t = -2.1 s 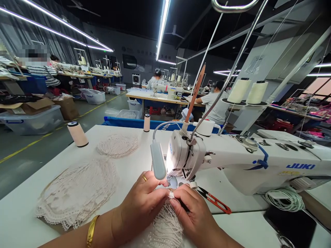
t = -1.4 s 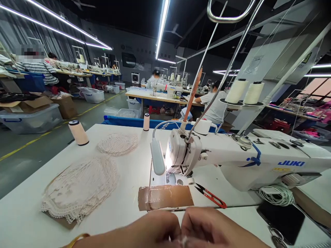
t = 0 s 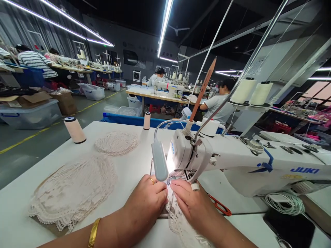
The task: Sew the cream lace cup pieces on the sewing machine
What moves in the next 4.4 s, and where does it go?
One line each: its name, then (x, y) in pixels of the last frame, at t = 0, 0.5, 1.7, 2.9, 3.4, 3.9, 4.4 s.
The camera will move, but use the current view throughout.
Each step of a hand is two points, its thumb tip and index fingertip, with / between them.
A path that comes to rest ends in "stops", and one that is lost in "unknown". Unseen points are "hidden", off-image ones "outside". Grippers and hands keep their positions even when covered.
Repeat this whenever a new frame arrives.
cream lace cup piece: (177, 220) (178, 219) (171, 190) (171, 186) (165, 184) (167, 192) (166, 191)
left hand: (164, 193)/(164, 200) (165, 193)/(164, 201) (164, 201)/(165, 211) (163, 188)/(165, 197) (159, 182)/(164, 179) (163, 203)/(157, 207) (163, 201)/(159, 213)
right hand: (180, 192)/(170, 189) (179, 190)/(170, 190) (174, 211)/(174, 214) (176, 195)/(170, 195) (177, 193)/(169, 187) (180, 195)/(169, 191) (182, 197)/(172, 201)

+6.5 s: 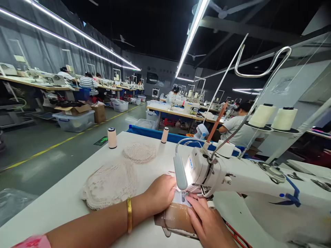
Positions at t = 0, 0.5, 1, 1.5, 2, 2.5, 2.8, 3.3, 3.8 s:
cream lace cup piece: (110, 183) (110, 183) (110, 183) (110, 183) (113, 194) (176, 244) (187, 236) (187, 234) (189, 234)

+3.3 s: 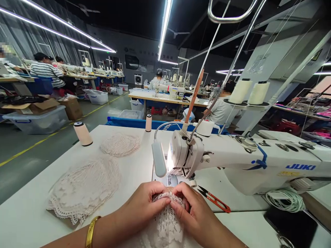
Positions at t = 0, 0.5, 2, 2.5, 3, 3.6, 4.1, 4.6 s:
cream lace cup piece: (168, 220) (168, 221) (169, 220) (169, 217) (170, 214) (170, 205) (170, 186) (169, 188)
left hand: (170, 200)/(168, 207) (174, 197)/(178, 206) (167, 191)/(168, 202) (164, 193)/(167, 199) (165, 191)/(166, 196) (159, 218)/(164, 216) (164, 196)/(162, 197) (172, 198)/(166, 201)
right hand: (173, 200)/(172, 201) (174, 198)/(174, 201) (177, 189)/(174, 191) (181, 190)/(173, 191) (182, 188)/(173, 188) (175, 217)/(176, 211) (180, 183)/(176, 189) (180, 186)/(177, 191)

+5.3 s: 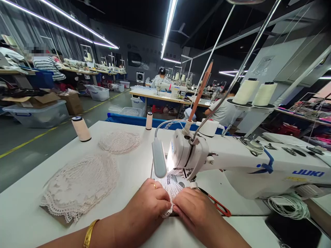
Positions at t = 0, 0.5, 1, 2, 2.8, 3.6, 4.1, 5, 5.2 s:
cream lace cup piece: (170, 192) (171, 192) (171, 187) (171, 186) (168, 181) (169, 210) (171, 206) (171, 192) (171, 189)
left hand: (171, 203)/(172, 213) (164, 195)/(168, 202) unknown
right hand: (175, 202)/(180, 214) (173, 198)/(173, 196) (181, 199)/(173, 205) (184, 198)/(172, 200) (183, 192)/(170, 184) (183, 201)/(178, 209) (182, 198)/(176, 206) (181, 209)/(172, 216) (183, 205)/(174, 212)

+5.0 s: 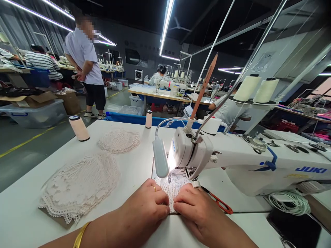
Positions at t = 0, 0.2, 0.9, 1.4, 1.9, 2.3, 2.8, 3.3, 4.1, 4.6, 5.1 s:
cream lace cup piece: (172, 191) (172, 187) (169, 178) (165, 174) (145, 211) (145, 222) (155, 220) (160, 217) stops
left hand: (165, 207)/(164, 220) (163, 203)/(165, 214) (162, 184)/(165, 193) (163, 184)/(166, 176) (151, 190)/(150, 188) (154, 198)/(155, 192) (167, 196)/(166, 202) (172, 193)/(170, 203) (170, 193)/(166, 205) (175, 193)/(175, 197) (171, 196)/(167, 193)
right hand: (183, 208)/(175, 215) (185, 204)/(176, 210) (187, 191)/(173, 185) (187, 191)/(173, 185) (164, 213)/(152, 208) (175, 204)/(168, 212) (172, 195)/(172, 195) (173, 192)/(173, 195) (173, 191)/(173, 195) (177, 192)/(173, 199) (177, 192)/(175, 201)

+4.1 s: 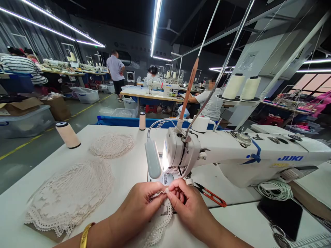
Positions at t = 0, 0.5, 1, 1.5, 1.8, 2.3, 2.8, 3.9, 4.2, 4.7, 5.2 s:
cream lace cup piece: (158, 219) (158, 217) (158, 219) (158, 219) (160, 215) (161, 209) (162, 201) (161, 184) (161, 188) (162, 190) (164, 189)
left hand: (165, 193)/(162, 206) (170, 194)/(171, 197) (167, 196)/(163, 194) (161, 193)/(158, 197) (160, 188)/(162, 202) (159, 190)/(163, 198) (160, 187)/(165, 194) unknown
right hand: (169, 192)/(169, 195) (172, 192)/(169, 199) (172, 192)/(171, 201) (171, 189)/(172, 197) (171, 187)/(170, 192) (178, 192)/(168, 198) (175, 188)/(165, 188) (169, 184)/(169, 193) (169, 189)/(172, 201) (177, 198)/(169, 204) (178, 194)/(168, 196)

